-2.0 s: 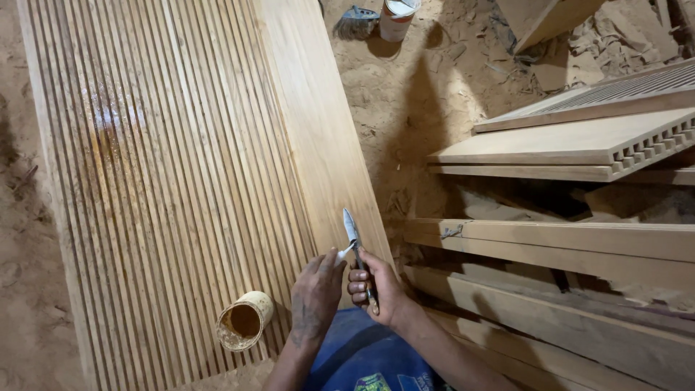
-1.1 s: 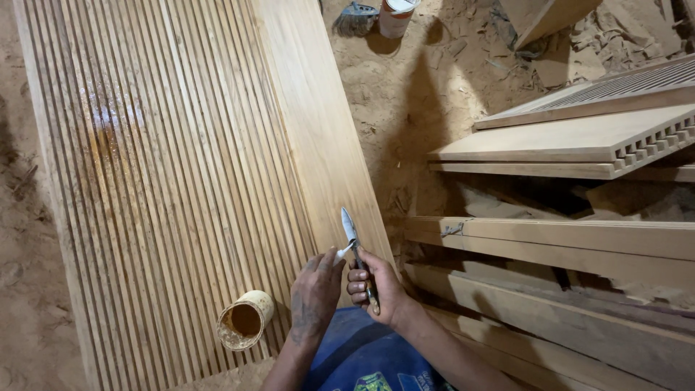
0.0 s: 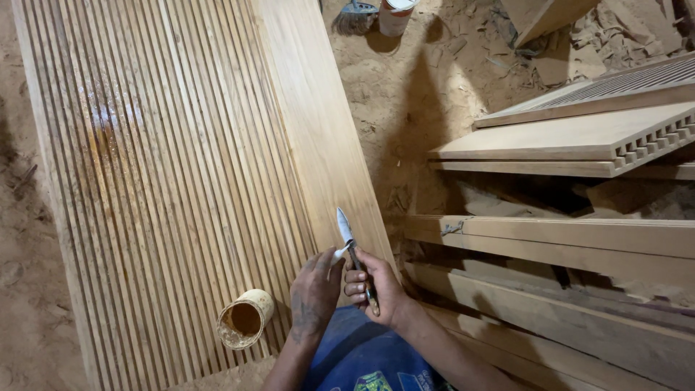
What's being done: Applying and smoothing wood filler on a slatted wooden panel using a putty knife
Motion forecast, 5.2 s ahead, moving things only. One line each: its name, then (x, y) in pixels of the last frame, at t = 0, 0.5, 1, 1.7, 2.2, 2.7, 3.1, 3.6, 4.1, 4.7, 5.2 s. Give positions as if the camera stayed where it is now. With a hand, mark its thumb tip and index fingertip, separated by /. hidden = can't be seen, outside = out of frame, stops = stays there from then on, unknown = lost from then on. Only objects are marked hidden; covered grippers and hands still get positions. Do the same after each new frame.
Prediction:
small white glue bottle: (338, 255) (339, 259) (319, 256) (316, 262) (313, 261) (310, 259) (316, 257) (319, 261) (323, 269) (325, 267) (329, 262)
left hand: (341, 261)/(334, 249) (341, 264)/(333, 250) (334, 258)/(322, 250) (335, 248)/(334, 255) (330, 250)/(333, 253) (328, 245)/(327, 249) (332, 246)/(334, 254) (331, 252)/(333, 263) (337, 261)/(342, 252) (333, 270)/(324, 243) (335, 270)/(327, 256)
right hand: (355, 248)/(352, 264) (356, 246)/(361, 266) (354, 251)/(360, 269) (350, 255)/(353, 267) (348, 254)/(352, 267) (349, 256)/(352, 268) (351, 252)/(356, 270) (347, 255)/(355, 271) (347, 257)/(351, 263) (352, 252)/(363, 271) (352, 253)/(365, 270)

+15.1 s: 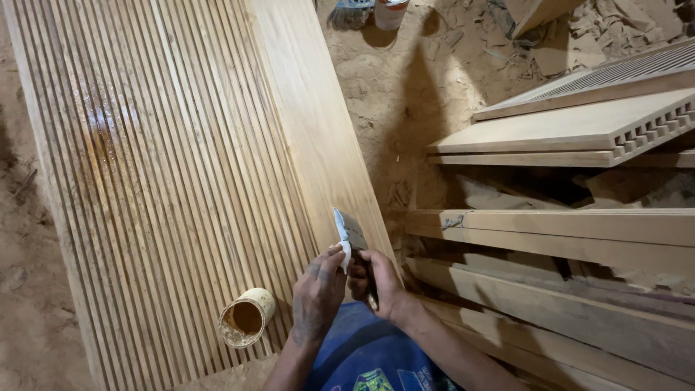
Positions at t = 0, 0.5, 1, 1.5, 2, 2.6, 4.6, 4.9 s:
cloth-covered brush with dark handle: (354, 241) (354, 240) (350, 240) (347, 232) (340, 235) (339, 238) (361, 230) (347, 237)
small white glue bottle: (345, 255) (343, 255) (337, 256) (317, 264) (336, 264) (337, 262) hidden (307, 261)
left hand: (338, 264)/(341, 257) (335, 267)/(341, 256) (343, 263)/(329, 256) (325, 268)/(319, 254) (338, 276)/(332, 256) (337, 274)/(333, 255) unknown
right hand: (357, 252)/(361, 265) (361, 263)/(363, 270) (359, 242)/(352, 256) (354, 246)/(346, 261) (348, 256)/(357, 273) (349, 259)/(356, 274) (370, 249)/(374, 262) (366, 270)/(362, 272)

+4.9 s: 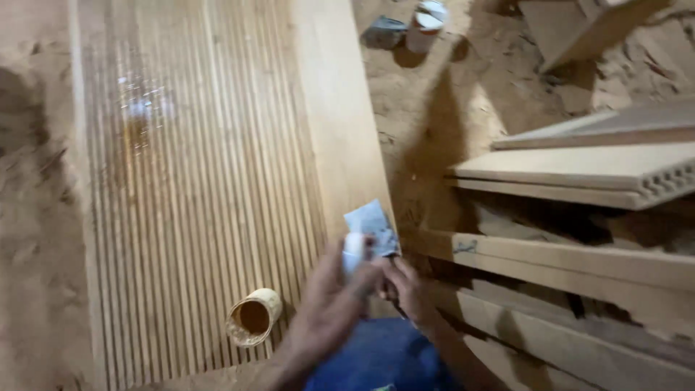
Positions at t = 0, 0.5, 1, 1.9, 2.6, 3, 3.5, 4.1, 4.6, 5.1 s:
small white glue bottle: (354, 250) (353, 262) (365, 256) (367, 256) (366, 258) (367, 258) (359, 260) (366, 257) (356, 263) (361, 262)
left hand: (394, 275)/(385, 253) (360, 268)/(350, 251) (365, 267)/(360, 250) (363, 267)/(359, 247) (361, 270)/(356, 254) (363, 270)/(359, 255) (363, 270)/(354, 251) (364, 272)/(359, 254) (360, 273)/(351, 256) (357, 275)/(355, 256)
right hand: (392, 272)/(387, 274) (380, 258)/(384, 273) (380, 254)/(375, 276) (381, 253)/(384, 281) (384, 252)/(379, 277) (375, 256)/(385, 280) (382, 253)/(389, 279) (378, 256)/(385, 277) (386, 253)/(387, 275) (386, 254)/(391, 280)

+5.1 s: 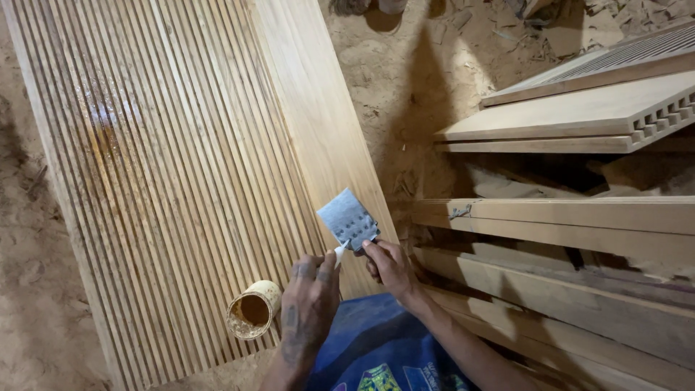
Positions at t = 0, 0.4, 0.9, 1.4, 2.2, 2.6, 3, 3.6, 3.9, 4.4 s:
small white glue bottle: (339, 254) (328, 257) (311, 263) (328, 250) (331, 247) (329, 250) (331, 251) (334, 250) (338, 255) (346, 253)
left hand: (336, 269)/(331, 250) (335, 265)/(322, 250) (316, 270)/(306, 258) (332, 258)/(321, 245) (334, 258)/(324, 244) (333, 259)/(323, 246) (336, 260)/(326, 245) (337, 259)/(327, 245) (341, 265)/(331, 249) (345, 265)/(338, 251)
right hand: (365, 241)/(373, 267) (374, 239)/(368, 256) (378, 243)/(388, 217) (369, 257)/(368, 242) (367, 258)/(365, 248) (373, 252)/(371, 237) stops

